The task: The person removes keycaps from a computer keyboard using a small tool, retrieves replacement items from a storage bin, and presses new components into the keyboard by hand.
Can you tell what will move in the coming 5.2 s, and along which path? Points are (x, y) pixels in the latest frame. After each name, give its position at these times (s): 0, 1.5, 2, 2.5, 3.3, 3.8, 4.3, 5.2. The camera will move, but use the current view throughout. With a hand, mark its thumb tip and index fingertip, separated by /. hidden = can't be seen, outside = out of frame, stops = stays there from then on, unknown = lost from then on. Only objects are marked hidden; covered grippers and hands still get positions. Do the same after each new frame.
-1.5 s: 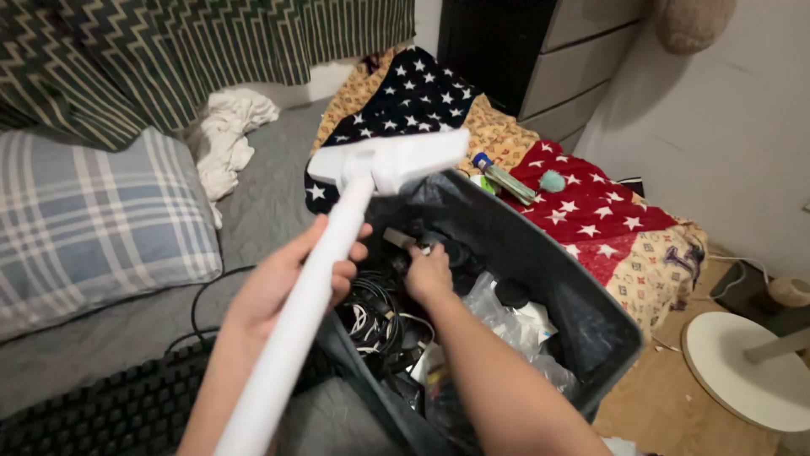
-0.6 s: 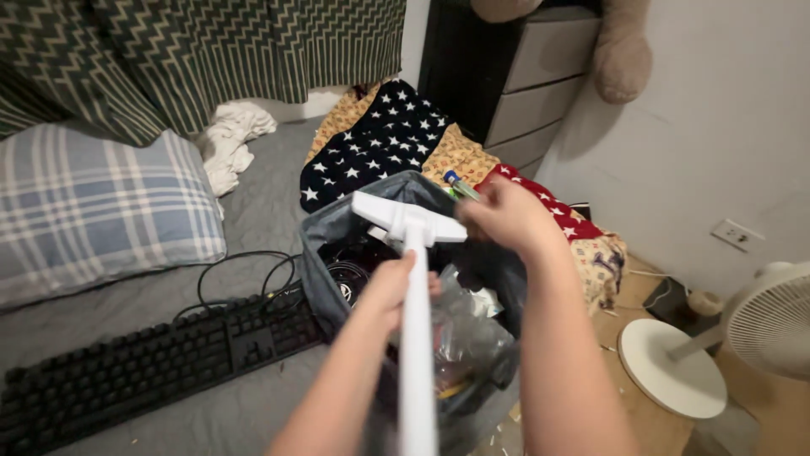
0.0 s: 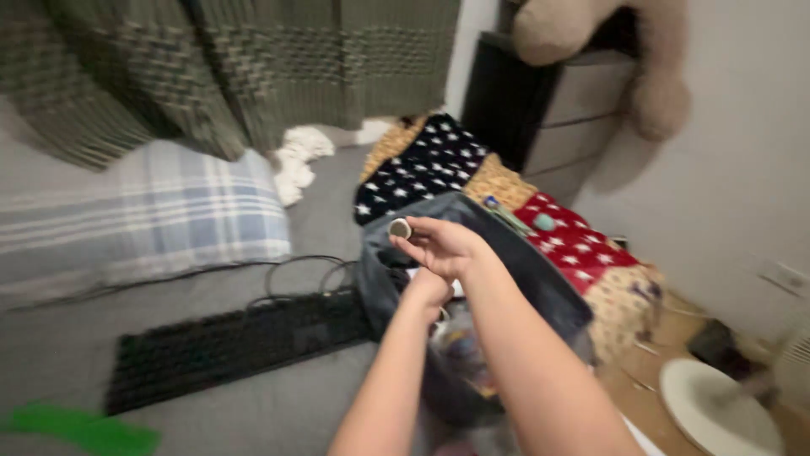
white vacuum floor nozzle with tube: (453, 286) (508, 294) stops
small round black tool with silver rim: (400, 229) (295, 294) (298, 302) (296, 298) (316, 295) (315, 319) (298, 323) (305, 294)
left hand: (460, 271)/(463, 268) (277, 282)/(288, 282) (294, 296)/(293, 288) (294, 299)/(288, 293) (259, 327)/(259, 320) (262, 324)/(265, 316) (257, 325)/(262, 316) (252, 331)/(257, 319)
right hand: (412, 220)/(401, 224) (309, 283)/(291, 293) (312, 293)/(302, 301) (305, 299)/(302, 298) (317, 301)/(322, 290) (315, 325)/(317, 313) (296, 334)/(297, 320) (303, 299)/(308, 286)

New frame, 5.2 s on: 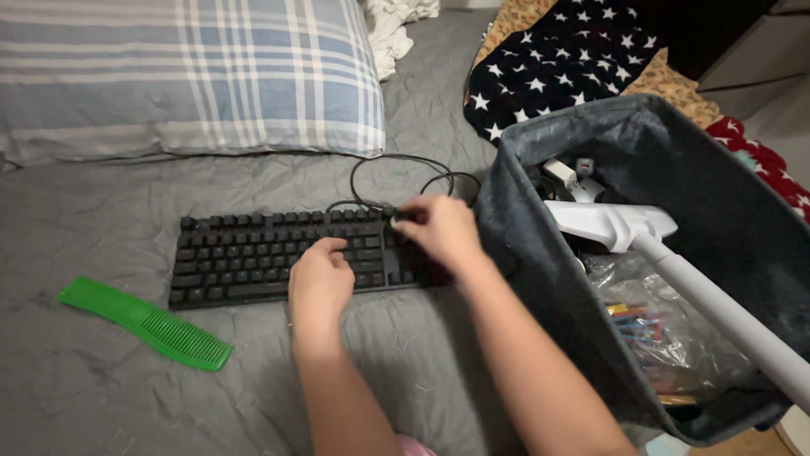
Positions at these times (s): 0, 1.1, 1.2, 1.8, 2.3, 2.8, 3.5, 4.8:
small round black tool with silver rim: (401, 220) (394, 240) (412, 234) (413, 226) (421, 221) (409, 253) (395, 271) (392, 250)
black wired keyboard: (319, 256) (319, 256) (319, 256) (319, 256) (320, 247) (302, 282) (277, 326) (271, 325)
green plastic comb: (146, 323) (146, 323) (146, 323) (146, 323) (149, 320) (81, 413) stops
left hand: (333, 259)/(337, 242) (337, 255)/(341, 242) (339, 255)/(344, 240) (358, 257)/(358, 239) (263, 273)/(209, 292) (228, 305)/(206, 331) (293, 289)/(240, 277) (343, 289)/(334, 266)
right hand: (399, 227)/(404, 210) (400, 250)/(395, 233) (417, 245)/(411, 228) (420, 242)/(417, 227) (414, 228)/(419, 205) (405, 260)/(410, 240) (384, 284)/(387, 261) (394, 263)/(386, 246)

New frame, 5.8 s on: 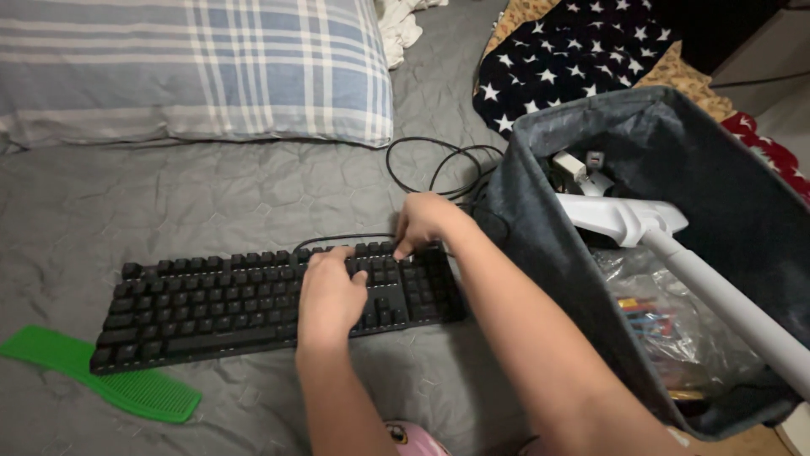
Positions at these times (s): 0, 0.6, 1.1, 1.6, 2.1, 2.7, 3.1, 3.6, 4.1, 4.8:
small round black tool with silver rim: (406, 248) (405, 248) (444, 246) (399, 238) hidden hidden hidden (445, 244) (451, 264) hidden
left hand: (362, 273)/(348, 249) (361, 270)/(347, 246) (358, 271)/(349, 248) (358, 270)/(347, 247) (360, 270)/(347, 248) (350, 334)/(362, 325) (347, 349)/(363, 352) (327, 312)/(350, 327) (359, 241)/(358, 241) (365, 254)/(372, 235)
right hand: (404, 260)/(403, 240) (405, 258)/(402, 238) (455, 255)/(461, 235) (402, 254)/(398, 232) (413, 254)/(415, 230) (426, 254)/(435, 234) (422, 254)/(432, 233) (440, 250)/(444, 240) (447, 272)/(460, 266) (397, 254)/(402, 242)

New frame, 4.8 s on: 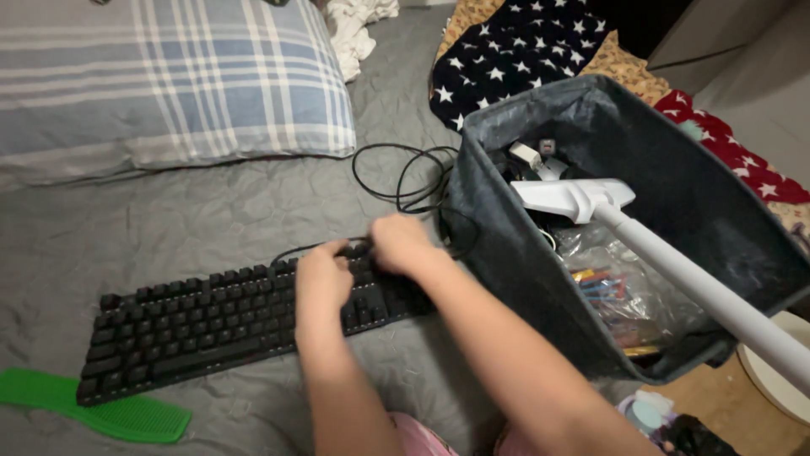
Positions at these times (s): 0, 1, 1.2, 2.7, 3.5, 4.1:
small round black tool with silver rim: hidden (377, 237) (376, 238) (358, 262) (365, 249) (376, 249)
left hand: (342, 258)/(347, 239) (319, 274)/(325, 263) (314, 271)/(322, 264) (316, 271)/(323, 262) (335, 271)/(334, 270) (327, 276)/(330, 264)
right hand: (373, 255)/(377, 243) (382, 257)/(373, 241) (385, 260)/(375, 243) (364, 283)/(356, 259) (370, 246)/(362, 242) (373, 257)/(366, 244)

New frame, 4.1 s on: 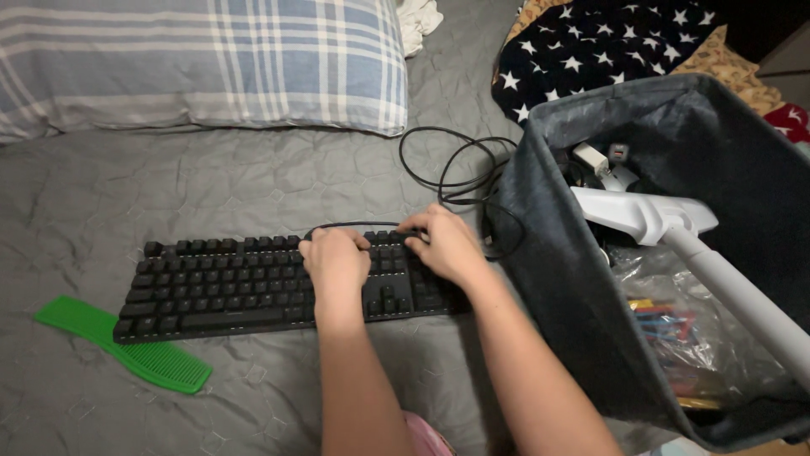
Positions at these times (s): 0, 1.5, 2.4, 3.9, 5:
small round black tool with silver rim: (413, 236) (384, 254) (370, 247) (381, 244) (385, 251)
left hand: (360, 256)/(364, 244) (367, 255)/(370, 249) (366, 262)/(348, 248) (388, 255)/(388, 233) (380, 264)/(375, 250)
right hand: (408, 243)/(403, 229) (385, 260)/(384, 247) (380, 260)/(373, 253) (384, 248)/(383, 237) (393, 257)/(384, 248)

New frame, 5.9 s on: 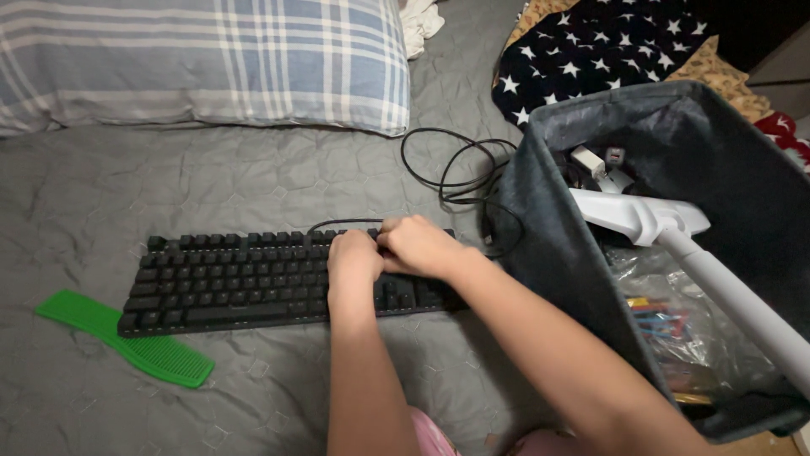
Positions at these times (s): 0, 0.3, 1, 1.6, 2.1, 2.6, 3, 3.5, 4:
small round black tool with silver rim: (382, 248) (382, 248) (382, 246) (375, 225) (394, 243) (397, 244) (398, 244) (398, 243) (383, 234)
left hand: (375, 258)/(370, 249) (378, 260)/(372, 250) (377, 261)/(370, 250) (367, 228)/(377, 218) (383, 234)/(377, 239) (391, 266)/(378, 257) (392, 267)/(374, 254) stops
right hand: (380, 265)/(385, 249) (381, 265)/(385, 247) (391, 251)/(384, 242) (378, 231)/(375, 217) (403, 252)/(396, 241) (407, 256)/(403, 243) (404, 258)/(401, 242) (405, 257)/(403, 241) (397, 250)/(393, 232)

